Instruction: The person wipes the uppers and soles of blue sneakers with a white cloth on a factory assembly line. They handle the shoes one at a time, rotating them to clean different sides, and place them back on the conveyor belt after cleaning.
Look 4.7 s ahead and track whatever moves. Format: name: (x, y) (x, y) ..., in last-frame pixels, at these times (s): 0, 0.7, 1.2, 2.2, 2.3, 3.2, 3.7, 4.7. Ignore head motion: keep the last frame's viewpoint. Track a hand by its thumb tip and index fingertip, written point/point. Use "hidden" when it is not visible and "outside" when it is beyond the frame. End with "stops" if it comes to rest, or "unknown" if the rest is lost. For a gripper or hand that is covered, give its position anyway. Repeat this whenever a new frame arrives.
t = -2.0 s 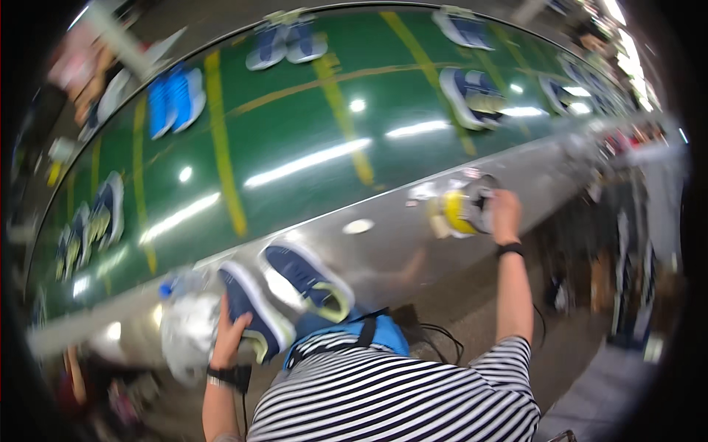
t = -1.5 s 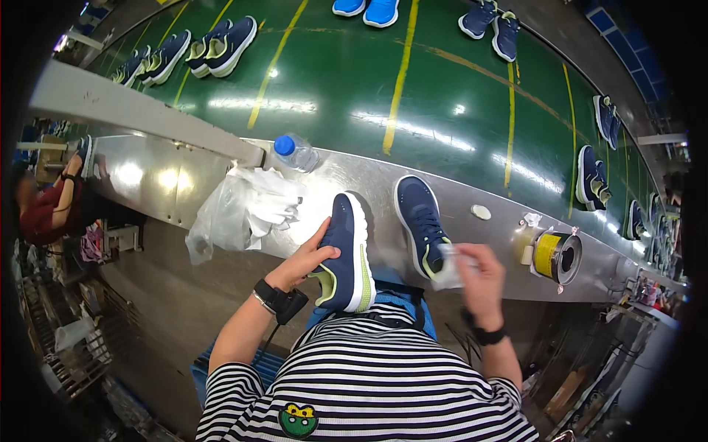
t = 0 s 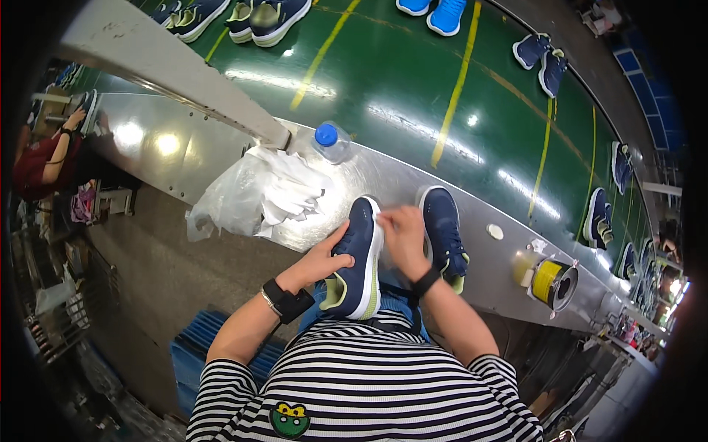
navy sneaker with white sole: (356, 260) (355, 259) (353, 258) (354, 259) (354, 259) (376, 216) stops
small white cloth: (379, 219) (364, 257) (371, 270) (378, 238) (377, 237) (503, 265) (512, 264) (513, 261)
left hand: (351, 260)/(347, 224) (347, 259)/(345, 224) (346, 260)/(344, 224) (346, 260)/(342, 223) (346, 260)/(342, 223) (367, 260)/(347, 209) (364, 250)/(361, 212) (369, 213)/(364, 189)
right hand: (380, 219)/(380, 217) (369, 264)/(367, 259) (367, 287)/(366, 282) (378, 240)/(378, 241) (378, 235)/(378, 235) (511, 259)/(517, 254) (431, 261)/(447, 233) (507, 263)/(510, 259)

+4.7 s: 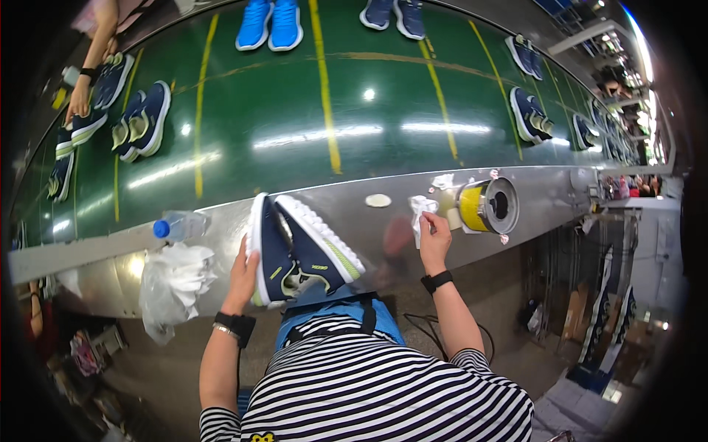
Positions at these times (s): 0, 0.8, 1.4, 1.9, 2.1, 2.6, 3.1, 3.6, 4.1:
navy sneaker with white sole: (269, 250) (279, 309) (268, 317) (263, 352) (267, 352) (273, 354) (275, 355) (282, 352) (283, 355)
small white cloth: (421, 215) (254, 270) (249, 269) (278, 315) (282, 320) (283, 325) (306, 322) (315, 316) (319, 320)
left hand: (255, 253)/(245, 236) (256, 295)/(270, 285) (247, 295)/(260, 284) (256, 326)/(273, 327) (263, 326)/(276, 327) (273, 329)/(283, 332) (276, 330)/(285, 334) (281, 330)/(291, 330) (286, 329)/(293, 336)
right hand: (420, 219)/(422, 214) (263, 263)/(263, 260) (257, 262)/(259, 259) (292, 313)/(289, 309) (295, 320)/(291, 316) (303, 323)/(297, 320) (317, 324)/(312, 321) (326, 321)/(325, 317) (326, 322)/(326, 319)

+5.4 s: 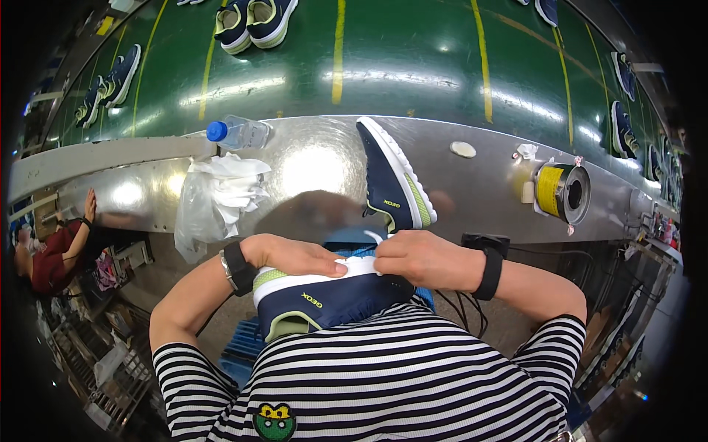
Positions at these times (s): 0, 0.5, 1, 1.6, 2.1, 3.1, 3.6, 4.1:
small white cloth: (375, 240) (391, 239) (379, 237) (389, 242) (381, 272) (358, 262) (254, 307) (257, 303)
left hand: (344, 271)/(344, 268) (344, 271)/(345, 270) (346, 272)/(349, 270) (344, 265)/(348, 269) (353, 258)/(349, 268) (339, 249)/(345, 259) (339, 261)/(343, 267) (344, 260)/(348, 264)
right hand: (395, 272)/(389, 270) (400, 275)/(394, 272) (394, 277)/(383, 273) (399, 245)/(399, 242) (377, 268)/(379, 265) (366, 266)/(355, 260) (276, 295)/(258, 303) (285, 299)/(263, 305)

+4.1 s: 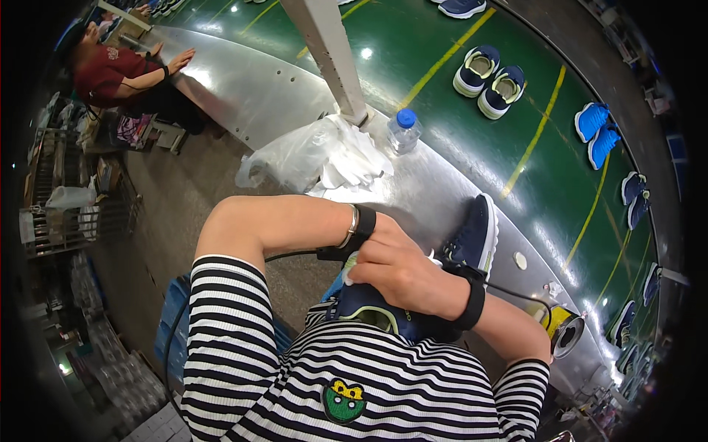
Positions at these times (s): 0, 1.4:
navy sneaker with white sole: (383, 307) (416, 213)
small white cloth: (350, 274) (433, 251)
left hand: (413, 284)/(404, 289) (410, 200)/(406, 181)
right hand: (376, 286)/(359, 279) (434, 253)/(438, 253)

